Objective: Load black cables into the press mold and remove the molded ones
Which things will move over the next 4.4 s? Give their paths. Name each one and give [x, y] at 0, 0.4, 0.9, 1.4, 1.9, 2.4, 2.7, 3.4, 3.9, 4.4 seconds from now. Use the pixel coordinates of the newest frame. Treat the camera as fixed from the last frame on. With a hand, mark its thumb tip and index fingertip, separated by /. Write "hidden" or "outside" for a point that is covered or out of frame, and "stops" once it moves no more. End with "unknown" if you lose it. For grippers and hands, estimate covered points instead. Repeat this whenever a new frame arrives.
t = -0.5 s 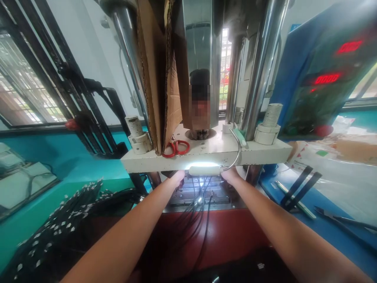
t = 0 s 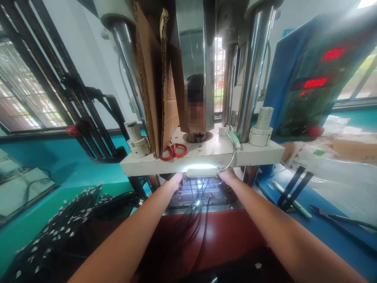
left hand: [188, 169]/[187, 171] [189, 168]/[187, 169] [180, 227]/[182, 219] [187, 220]/[190, 225] [189, 219]/[193, 223] [189, 217]/[193, 224] [188, 216]/[194, 217] [188, 216]/[193, 211] stops

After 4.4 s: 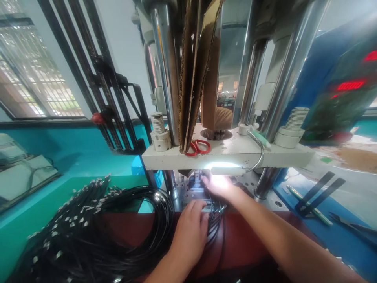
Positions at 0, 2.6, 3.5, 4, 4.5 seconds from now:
left hand: [205, 214]/[210, 208] [218, 174]/[216, 171] [219, 171]/[216, 169] [219, 173]/[216, 169] [223, 177]/[220, 173]

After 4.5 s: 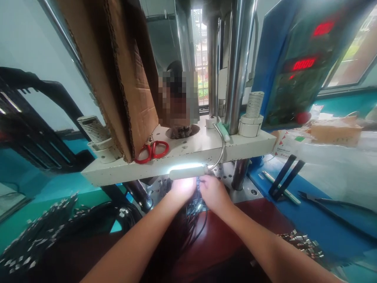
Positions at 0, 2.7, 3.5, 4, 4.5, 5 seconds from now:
left hand: [199, 177]/[196, 172] [188, 271]/[202, 263] [188, 274]/[204, 264] [174, 260]/[191, 246] [184, 179]/[189, 176] [193, 174]/[192, 174]

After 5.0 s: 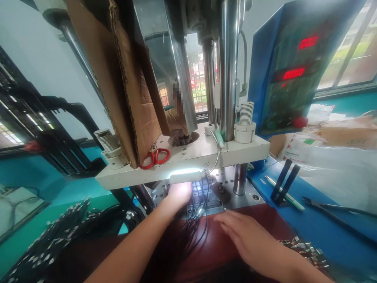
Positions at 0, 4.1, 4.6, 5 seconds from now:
bunch of black cables plugged into a fixture: [197, 213] [189, 227] stops

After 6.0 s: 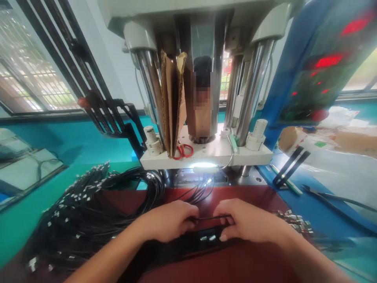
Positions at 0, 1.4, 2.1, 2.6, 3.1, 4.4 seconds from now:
bunch of black cables with metal plugs: [207, 222] [207, 224] [207, 224] [206, 225] [206, 223] [201, 216]
left hand: [193, 227]/[193, 231] [191, 228]/[192, 231] [193, 230]/[195, 228] [193, 229]/[195, 229] [190, 225]/[199, 221] [189, 222]/[192, 224]
right hand: [227, 242]/[220, 228] [213, 229]/[218, 231] [213, 223]/[219, 227] [214, 221]/[218, 226] [216, 223]/[216, 225] [216, 223]/[208, 211]

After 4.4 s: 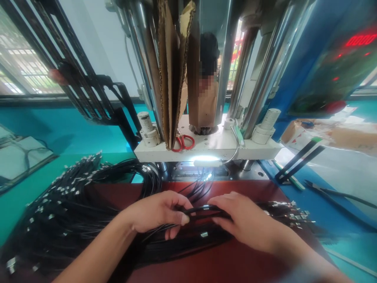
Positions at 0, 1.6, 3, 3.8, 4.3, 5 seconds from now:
bunch of black cables with metal plugs: [200, 210] [221, 227] [220, 225] [218, 228] [219, 221] [226, 227]
left hand: [190, 222]/[193, 222] [222, 243]/[219, 241] [221, 250]/[221, 248] [220, 251]/[219, 243] [219, 251]/[219, 245] [220, 242]/[218, 237]
right hand: [219, 221]/[211, 208] [259, 237]/[244, 215] [255, 205]/[247, 175] [242, 207]/[236, 190] unknown

